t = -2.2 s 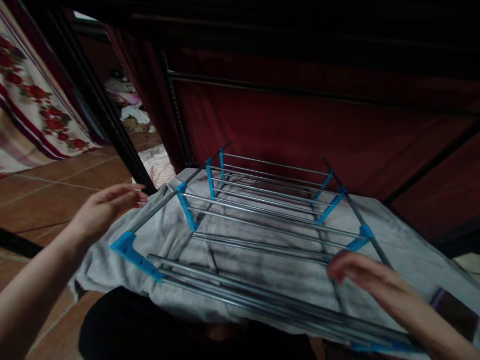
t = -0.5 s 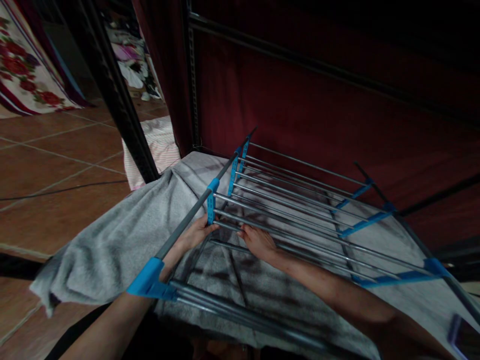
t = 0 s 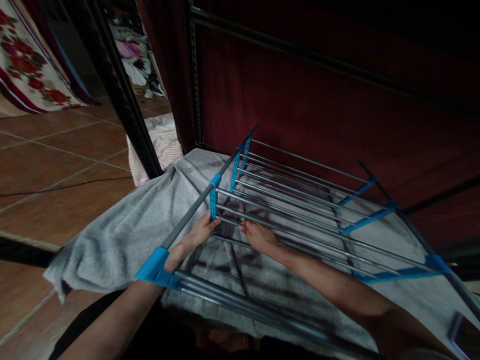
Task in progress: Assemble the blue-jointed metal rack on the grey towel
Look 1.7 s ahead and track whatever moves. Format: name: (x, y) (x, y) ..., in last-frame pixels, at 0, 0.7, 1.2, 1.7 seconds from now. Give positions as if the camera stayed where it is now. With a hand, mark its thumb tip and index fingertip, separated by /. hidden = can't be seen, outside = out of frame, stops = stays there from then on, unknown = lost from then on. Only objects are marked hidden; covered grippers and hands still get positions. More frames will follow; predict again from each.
left hand: (220, 220)/(219, 219) (220, 219)/(220, 216) (218, 224)/(223, 213) (215, 233)/(222, 222)
right hand: (241, 228)/(241, 229) (240, 226)/(242, 234) (239, 252)/(233, 247) (237, 240)/(235, 240)

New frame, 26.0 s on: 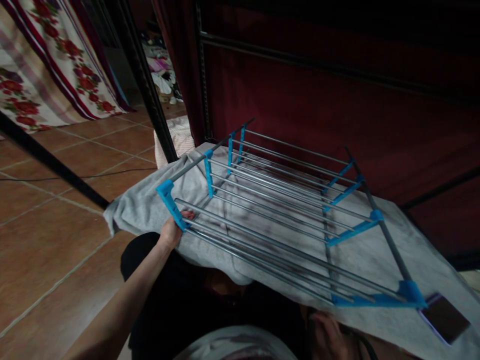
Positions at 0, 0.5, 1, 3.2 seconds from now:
right hand: (308, 323)/(301, 315) (262, 271)/(252, 257) (260, 263)/(251, 253) (258, 263)/(251, 252)

